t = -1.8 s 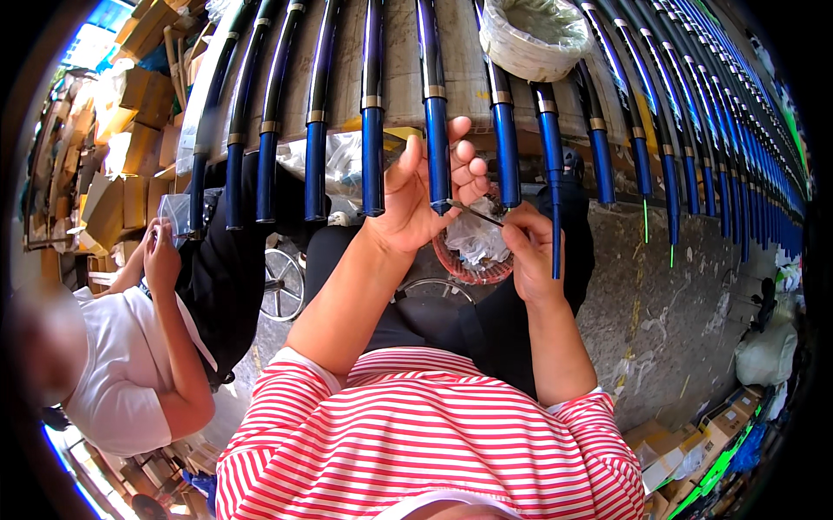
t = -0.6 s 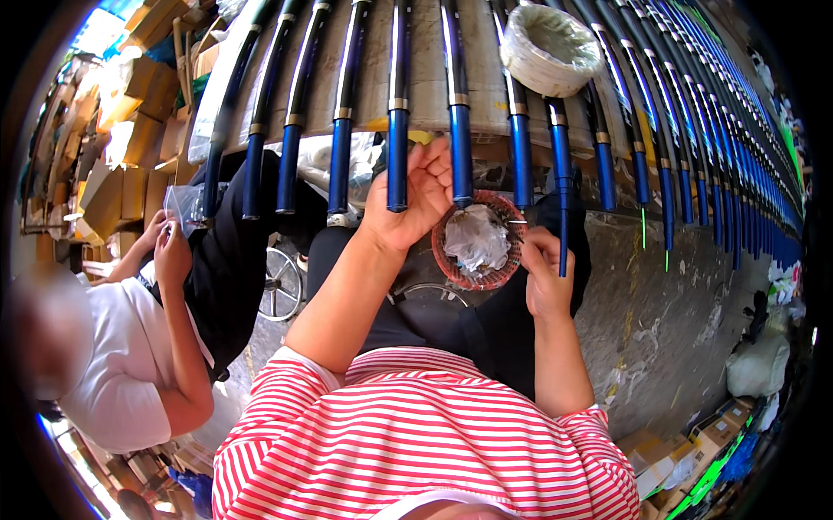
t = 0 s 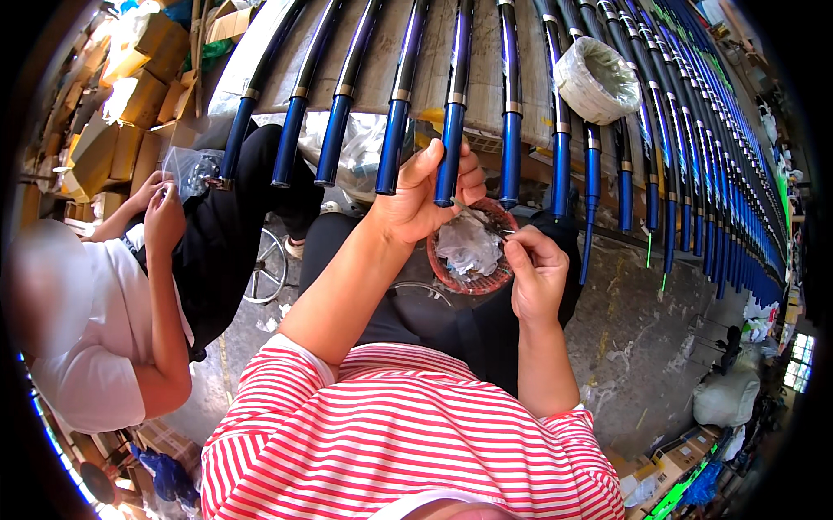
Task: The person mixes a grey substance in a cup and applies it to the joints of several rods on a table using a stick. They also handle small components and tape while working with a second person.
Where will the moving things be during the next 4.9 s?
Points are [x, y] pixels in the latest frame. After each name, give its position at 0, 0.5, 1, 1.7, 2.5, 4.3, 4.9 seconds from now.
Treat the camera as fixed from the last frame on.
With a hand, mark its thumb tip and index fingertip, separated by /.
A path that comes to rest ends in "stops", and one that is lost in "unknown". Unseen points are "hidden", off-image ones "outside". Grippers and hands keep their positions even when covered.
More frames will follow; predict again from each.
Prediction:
thin dark applicator stick: [487, 224] [479, 220] [520, 259] [545, 262] [565, 264] [563, 275] [556, 275]
plastic-lined white cup of grey paste: [597, 79] [597, 79] [597, 79] [597, 79] [597, 79] [713, 162] [726, 194]
blue and black fishing rod: [459, 55] [457, 58] [466, 29] stops
left hand: [429, 140]/[466, 150] [422, 141]/[468, 144] [428, 146]/[473, 137] [414, 260]/[420, 266] [523, 302]/[545, 301] [717, 202]/[733, 127] [723, 228]/[752, 169]
right hand: [506, 244]/[509, 243] [502, 242]/[505, 241] [521, 267]/[524, 261] [498, 254]/[492, 255] [579, 268]/[574, 269] [581, 278]/[575, 276] [573, 277]/[566, 275]

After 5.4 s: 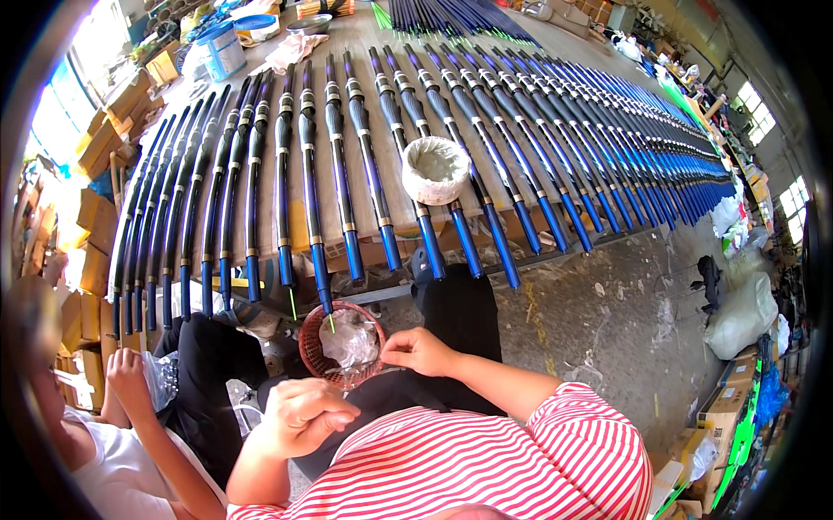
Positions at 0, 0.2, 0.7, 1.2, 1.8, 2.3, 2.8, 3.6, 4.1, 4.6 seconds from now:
thin dark applicator stick: [366, 365] [390, 379] [475, 169] [467, 173] [511, 189] [303, 368] [269, 320] stops
blue and black fishing rod: [212, 188] [212, 188] [212, 188] [212, 188] [212, 188] [212, 188] [218, 210] [214, 220] stops
left hand: [353, 416]/[350, 413] [343, 418]/[343, 433] [321, 390]/[328, 400] [321, 393]/[327, 402] [320, 388]/[328, 395] [242, 329]/[252, 324] [202, 277]/[223, 271] [203, 277]/[223, 274] [204, 278]/[225, 268] [205, 279]/[228, 265]
right hand: [385, 359]/[383, 358] [411, 372]/[411, 371] [506, 178]/[514, 176] [495, 172]/[508, 180] [529, 183]/[526, 174] [311, 364]/[314, 364] [287, 320]/[291, 326] stops

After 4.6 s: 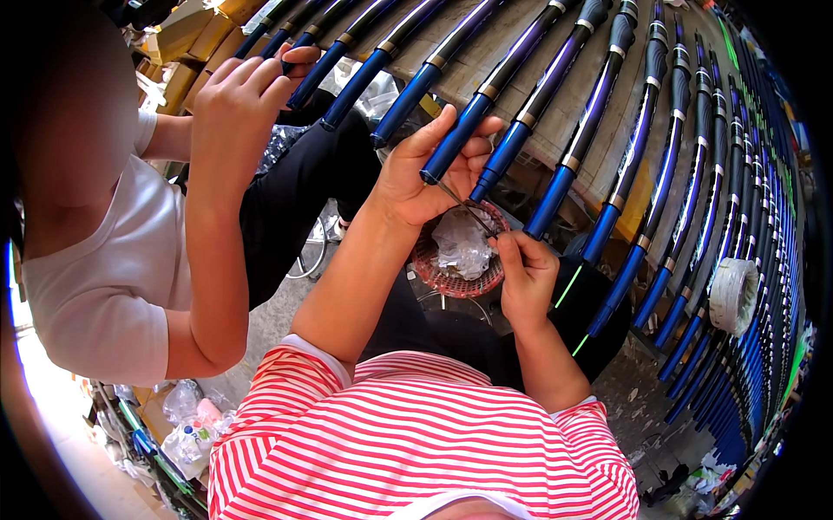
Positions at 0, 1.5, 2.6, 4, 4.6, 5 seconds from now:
thin dark applicator stick: [469, 209] [501, 258] [502, 217] [501, 218] [500, 218] [525, 269]
blue and black fishing rod: [554, 73] [555, 78] [560, 85] [563, 88] [571, 93] [590, 104]
left hand: [447, 107]/[497, 123] [474, 131]/[520, 148] [476, 124]/[519, 153] [478, 136]/[528, 147] [479, 143]/[527, 144] [506, 165]/[526, 179]
right hand: [501, 238]/[495, 240] [516, 270]/[511, 271] [524, 246]/[516, 248] [521, 247]/[516, 245] [520, 247]/[519, 242] [536, 268]/[532, 271]

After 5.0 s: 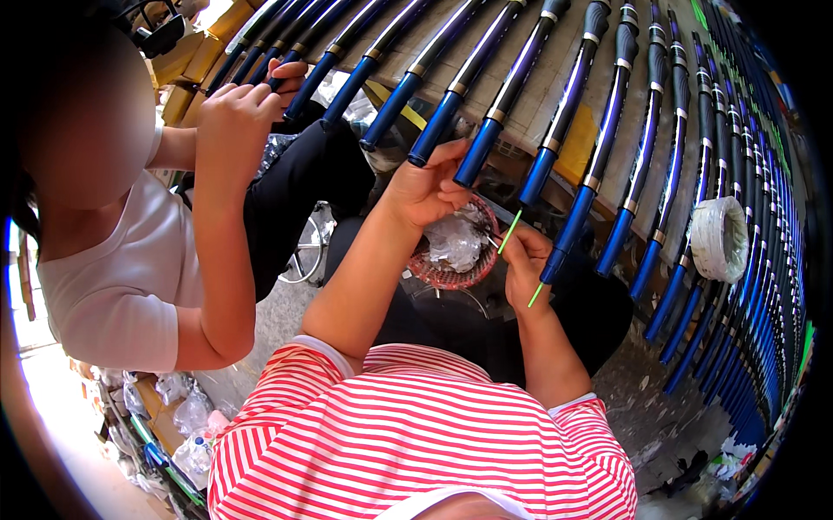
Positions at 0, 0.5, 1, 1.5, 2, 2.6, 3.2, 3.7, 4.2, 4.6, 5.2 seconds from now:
thin dark applicator stick: [492, 239] [485, 204] [484, 205] [485, 207] [485, 207] [484, 206] [493, 214] [543, 312] [535, 266] [537, 263] [543, 316]
blue and black fishing rod with green tip: [573, 91] [573, 91] [573, 91] [573, 91] [573, 91] [573, 91] [573, 91] [573, 91] [579, 75] [579, 76] [576, 84]
left hand: [454, 138]/[476, 147] [452, 121]/[497, 142] [459, 128]/[504, 138] [459, 127]/[507, 136] [457, 129]/[508, 139] [454, 132]/[510, 140] [456, 136]/[502, 137] [484, 168]/[517, 190] [504, 153]/[558, 181] [503, 154]/[550, 175] [519, 163]/[545, 175]
right hand: [503, 237]/[500, 241] [510, 226]/[506, 228] [506, 228]/[504, 231] [504, 227]/[504, 227] [504, 227]/[504, 224] [503, 226]/[504, 226] [508, 229]/[511, 228] [548, 332]/[540, 328] [553, 291]/[537, 288] [550, 298]/[534, 291] [542, 346]/[531, 341]

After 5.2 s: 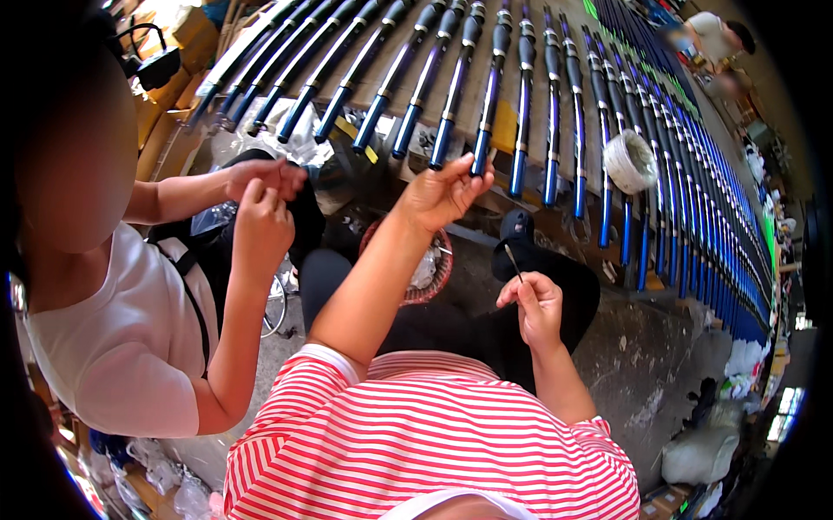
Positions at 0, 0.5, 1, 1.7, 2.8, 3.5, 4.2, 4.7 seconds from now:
thin dark applicator stick: [514, 264] [506, 271] [540, 314] [611, 337] [622, 327] [700, 274] [712, 330] [709, 340]
plastic-lined white cup of grey paste: [630, 161] [630, 161] [630, 161] [630, 161] [630, 161] [630, 161] [682, 168] [716, 233]
blue and black fishing rod with green tip: [493, 86] [487, 100] [473, 110] stops
left hand: [462, 154]/[483, 159] [443, 166]/[468, 172] [422, 265]/[429, 264] [495, 307]/[506, 309] [447, 304]/[456, 304] [605, 233]/[612, 194] [677, 190]/[682, 121] [710, 247]/[725, 203]
right hand: [523, 285]/[511, 289] [520, 280]/[515, 284] [566, 313]/[561, 316] [627, 345]/[617, 346] [634, 338]/[623, 340] [707, 297]/[702, 294] [709, 347]/[704, 346] [706, 357]/[701, 354]

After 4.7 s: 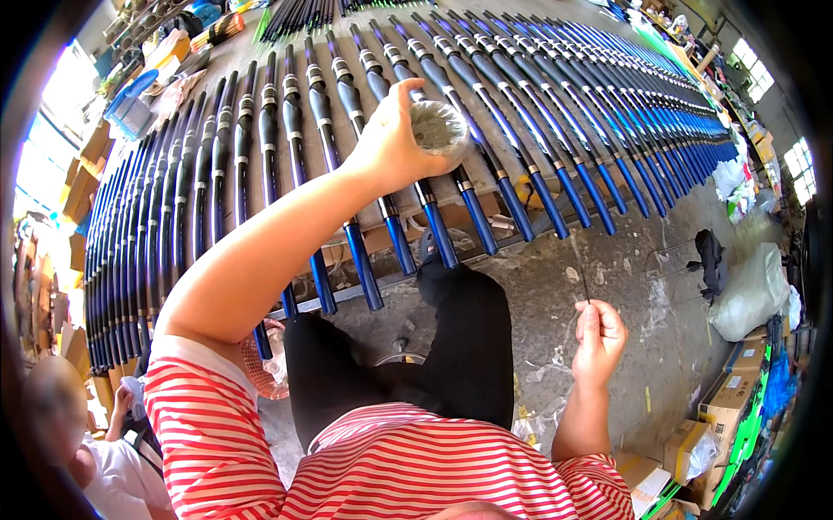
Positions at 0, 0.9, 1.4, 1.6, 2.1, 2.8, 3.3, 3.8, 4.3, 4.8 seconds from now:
thin dark applicator stick: [582, 276] [476, 143] [466, 140] [491, 146] [355, 260] [235, 377] [214, 349] [206, 346] stops
blue and black fishing rod with green tip: [147, 290] [147, 290] [147, 290] [147, 290] [147, 290] [147, 290] [140, 271] stops
left hand: [446, 162]/[418, 82] [337, 375]/[341, 389] [369, 361]/[374, 361] [366, 359]/[371, 362] [352, 351]/[359, 361] [172, 335]/[180, 331] [144, 318]/[158, 315] [147, 329]/[158, 325] [147, 328]/[157, 317] [148, 328]/[159, 313]
right hand: [588, 308]/[580, 305] [520, 158]/[527, 157] [497, 140]/[511, 147] [509, 141]/[520, 157] [548, 142]/[546, 139] [245, 377]/[257, 382] [222, 350]/[228, 355] stops

